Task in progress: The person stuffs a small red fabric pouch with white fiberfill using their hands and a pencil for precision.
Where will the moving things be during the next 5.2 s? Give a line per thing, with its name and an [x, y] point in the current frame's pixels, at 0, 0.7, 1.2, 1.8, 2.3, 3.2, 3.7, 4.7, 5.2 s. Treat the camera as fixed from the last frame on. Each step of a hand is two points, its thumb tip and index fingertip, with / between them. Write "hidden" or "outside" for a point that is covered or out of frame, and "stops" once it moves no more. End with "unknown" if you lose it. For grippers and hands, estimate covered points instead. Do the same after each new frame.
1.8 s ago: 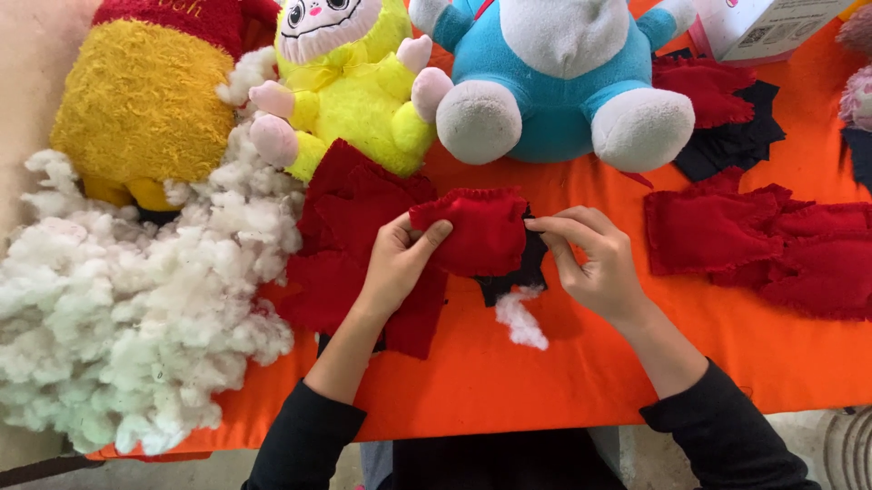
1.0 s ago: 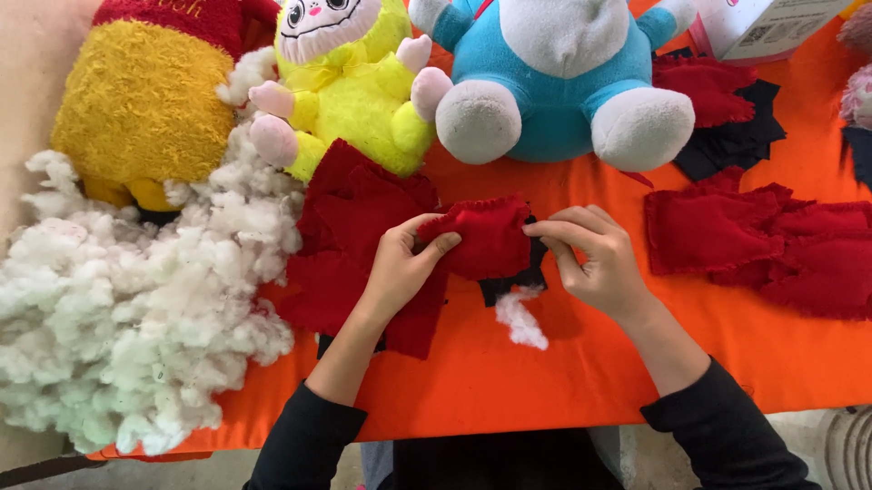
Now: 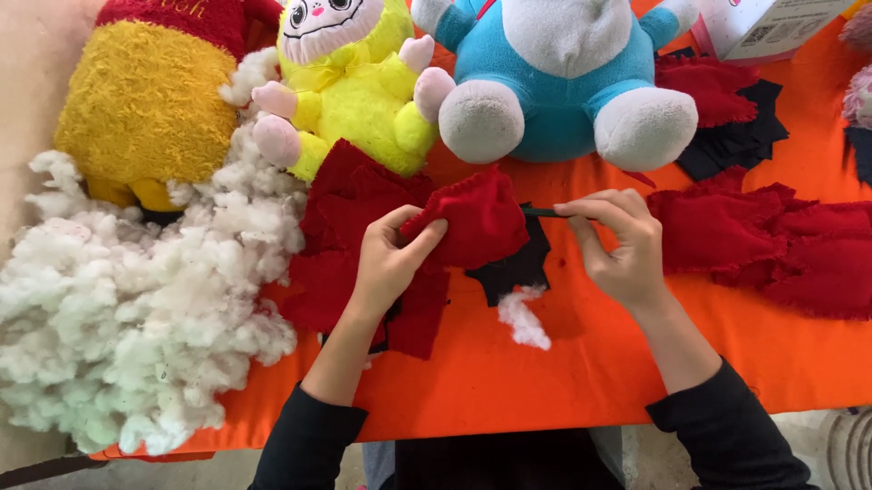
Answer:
red fabric pouch: [476, 219] [427, 187] [456, 235] [488, 258] [495, 262] [492, 254] [449, 198] [429, 201] [419, 196]
dark green pencil: [540, 212] [552, 219] [479, 229] [479, 229] [479, 229] [479, 229] [536, 235] [535, 224] [543, 223]
left hand: [441, 225]/[442, 227] [421, 217]/[408, 183] [440, 232]/[424, 228] [504, 290]/[497, 247] [501, 289]/[501, 242] [500, 280]/[493, 252] [439, 222]/[421, 189] [404, 205]/[402, 206] [392, 197]/[391, 204]
right hand: [574, 209]/[558, 207] [561, 222]/[551, 217] [524, 252]/[526, 217] [506, 275]/[514, 258] [517, 271]/[521, 276] [500, 285]/[508, 266] [556, 248]/[561, 236] [578, 226]/[561, 223] [589, 223]/[572, 221]

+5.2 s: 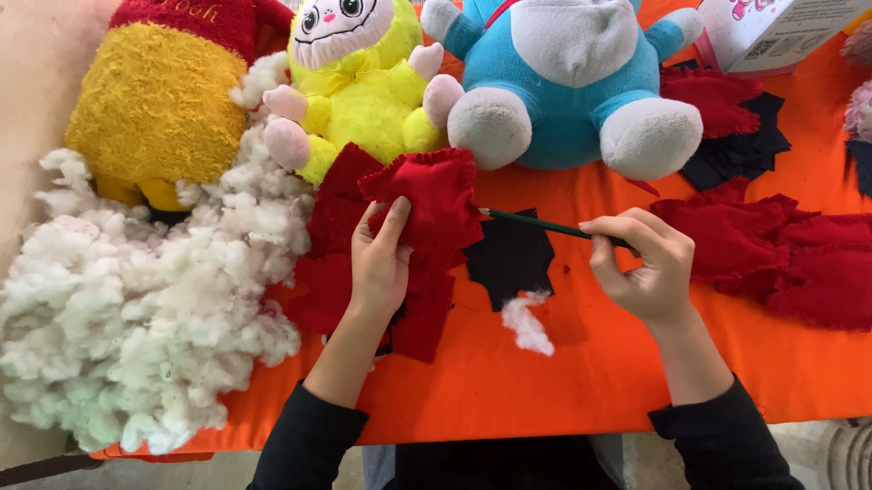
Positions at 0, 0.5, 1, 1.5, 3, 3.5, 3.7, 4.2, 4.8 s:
red fabric pouch: [428, 199] [435, 209] [440, 212] [448, 209] [451, 226] [452, 223] [436, 218] [467, 231] [409, 210]
dark green pencil: [552, 227] [540, 242] [538, 247] [530, 242] [536, 247] [532, 243] [530, 242] [543, 240] [572, 208]
left hand: [401, 199]/[400, 207] [406, 201]/[409, 206] [431, 210]/[424, 215] [427, 218]/[431, 221] [438, 217]/[426, 223] [436, 216]/[438, 218] [414, 212]/[417, 209] [454, 228]/[436, 242] [399, 207]/[393, 198]
right hand: [596, 228]/[580, 226] [577, 240]/[561, 239] [558, 251]/[547, 246] [551, 257]/[537, 240] [561, 252]/[549, 248] [552, 252]/[537, 243] [562, 250]/[549, 245] [559, 247]/[545, 240] [603, 222]/[592, 214]

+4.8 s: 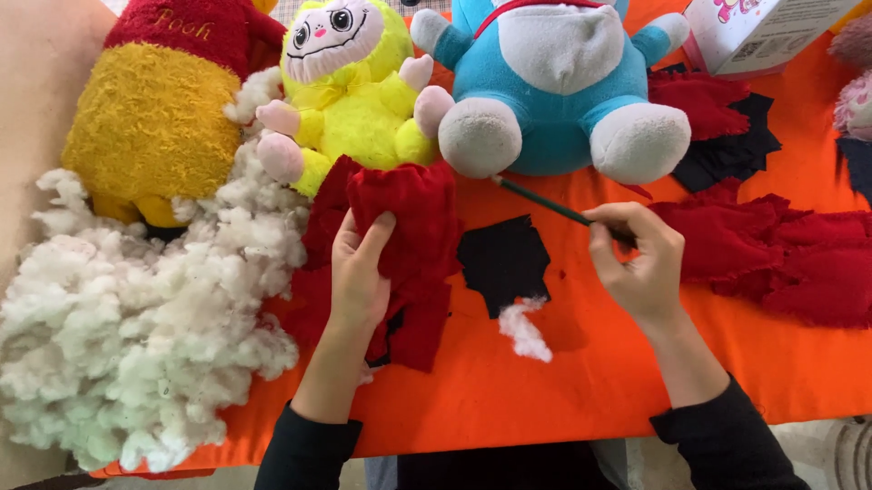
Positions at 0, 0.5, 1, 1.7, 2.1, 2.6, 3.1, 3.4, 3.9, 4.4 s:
red fabric pouch: [403, 215] [495, 253] [516, 282] [499, 266] [485, 251] [500, 266] [499, 269] [498, 270] [499, 275] [504, 257]
dark green pencil: [559, 208] [537, 263] stops
left hand: [393, 212]/[388, 203] [486, 269]/[475, 239] [508, 285]/[508, 273] [484, 254]/[478, 248] [485, 256]/[481, 244] [466, 249]/[471, 255] [467, 249]/[474, 258] [465, 247]/[474, 255] [481, 251]/[484, 240] [501, 268]/[495, 260]
right hand: [594, 223]/[583, 215] [520, 279]/[523, 232] [523, 277]/[521, 283] [525, 277]/[516, 267] [515, 282]/[512, 256] [532, 264]/[521, 257] [528, 267]/[531, 271] [520, 272]/[522, 262] [511, 290]/[504, 276] [517, 271]/[513, 263]

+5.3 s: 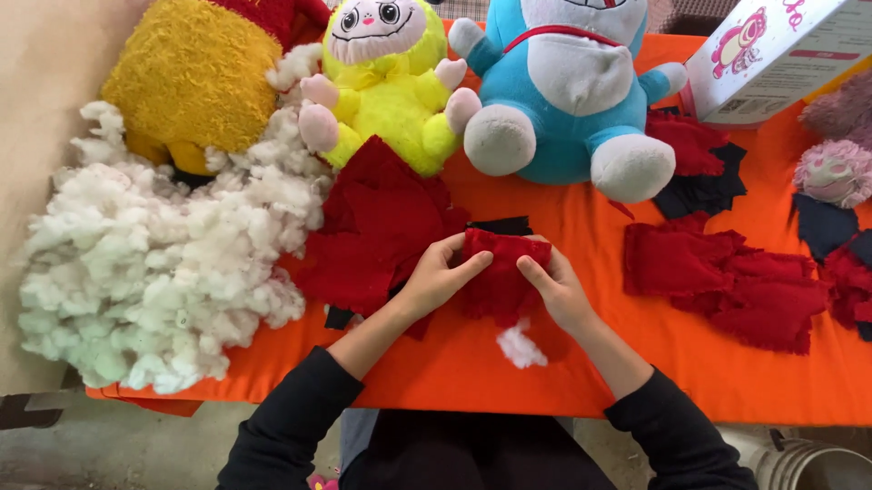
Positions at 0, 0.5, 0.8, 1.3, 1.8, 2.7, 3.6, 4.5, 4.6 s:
red fabric pouch: [504, 269] [500, 275] [507, 283] [478, 242] [454, 216] [454, 234] [495, 283] [490, 284] [488, 285]
small white fiberfill tuft: [520, 346] [520, 346] [520, 346] [520, 346] [557, 366] [485, 234] stops
left hand: [496, 255]/[493, 262] [494, 263]/[492, 253] [501, 269]/[499, 239] [481, 233]/[476, 234] [456, 218]/[447, 209] [466, 238]/[449, 234] [509, 278]/[504, 264] [502, 260]/[483, 271] [502, 260]/[484, 271]
right hand: [520, 252]/[512, 257] [511, 255]/[508, 262] [522, 248]/[519, 269] [514, 247]/[515, 227] [545, 358]/[539, 352] [525, 263]/[537, 220] [512, 279]/[515, 280] [514, 268]/[511, 285] [511, 268]/[510, 287]

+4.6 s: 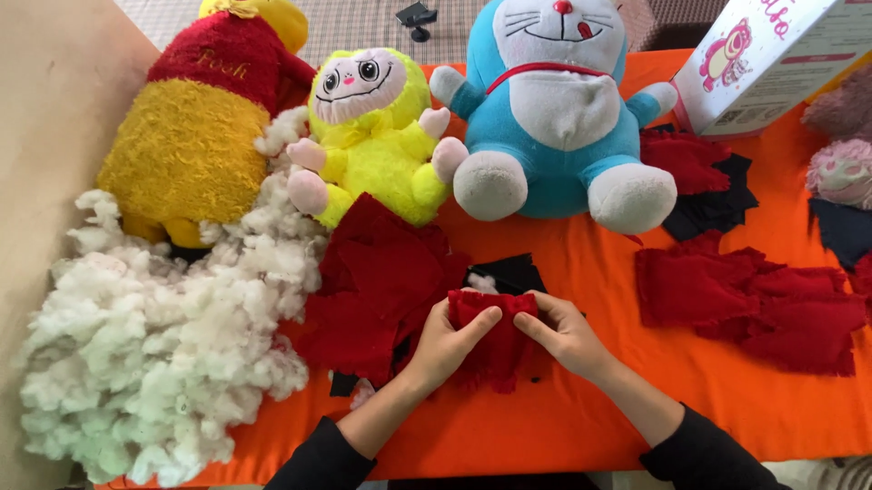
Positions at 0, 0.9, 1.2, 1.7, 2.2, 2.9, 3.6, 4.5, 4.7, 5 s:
red fabric pouch: [493, 335] [491, 333] [491, 333] [492, 333] [494, 332] [491, 333] [497, 322] [498, 324] [492, 317] [500, 318]
left hand: [504, 309]/[487, 322] [501, 311]/[484, 325] [502, 311]/[483, 325] [501, 312]/[481, 326] [500, 312]/[479, 326] [501, 315]/[482, 327] [497, 308]/[486, 320] [499, 304]/[488, 319] [490, 299]/[481, 314] [494, 295]/[492, 304]
right hand: [516, 314]/[517, 333] [513, 322]/[505, 332] [513, 323]/[504, 329] [516, 324]/[504, 324] [517, 327]/[505, 328] [516, 324]/[504, 321] [526, 310]/[512, 308] [523, 309]/[516, 302] [521, 315]/[516, 306] [520, 316]/[517, 311]

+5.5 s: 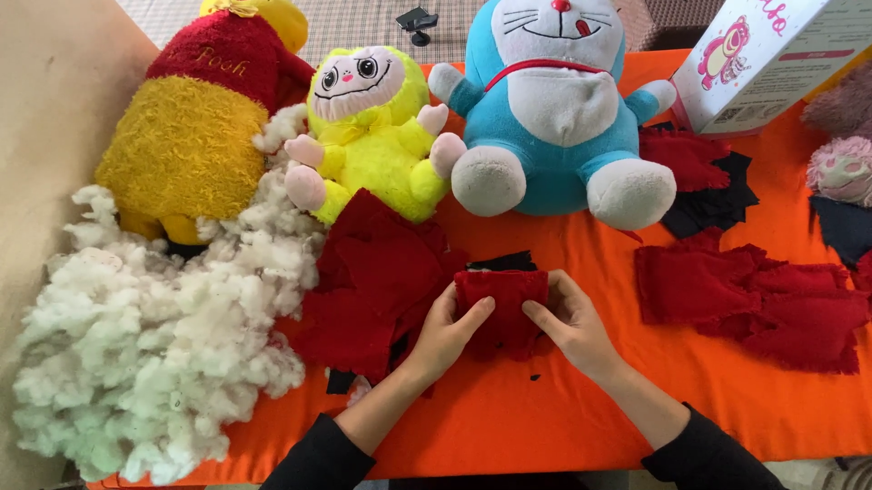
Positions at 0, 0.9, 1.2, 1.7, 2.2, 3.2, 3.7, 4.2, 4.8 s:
red fabric pouch: [501, 309] [500, 299] [495, 300] [504, 287] [511, 302] [506, 295] [514, 280] [518, 274] [507, 287]
left hand: [493, 300]/[494, 293] [488, 291]/[484, 279] [483, 291]/[483, 282] [496, 303]/[493, 288] [494, 307]/[492, 289] [495, 304]/[491, 289] [494, 304]/[496, 285] [492, 300]/[494, 282] [507, 317]/[503, 310]

